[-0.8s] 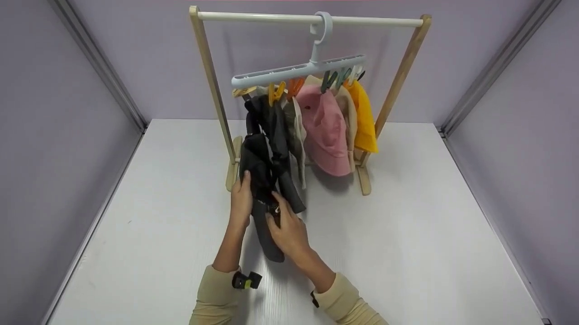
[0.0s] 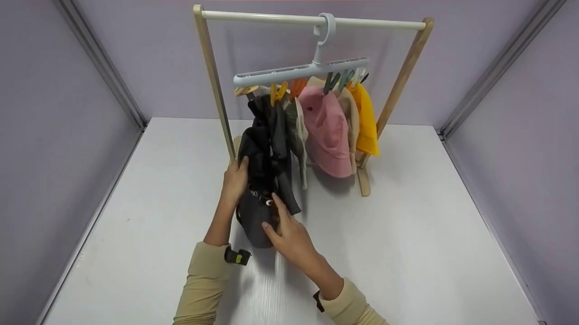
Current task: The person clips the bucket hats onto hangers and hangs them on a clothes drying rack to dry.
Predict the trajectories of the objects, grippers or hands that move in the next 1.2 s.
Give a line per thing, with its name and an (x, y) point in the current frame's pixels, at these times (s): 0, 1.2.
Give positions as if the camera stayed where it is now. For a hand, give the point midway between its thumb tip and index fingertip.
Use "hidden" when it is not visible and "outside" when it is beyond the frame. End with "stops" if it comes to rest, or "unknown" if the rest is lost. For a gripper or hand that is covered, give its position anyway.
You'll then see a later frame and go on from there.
left hand: (246, 157) (234, 149)
right hand: (266, 208) (274, 196)

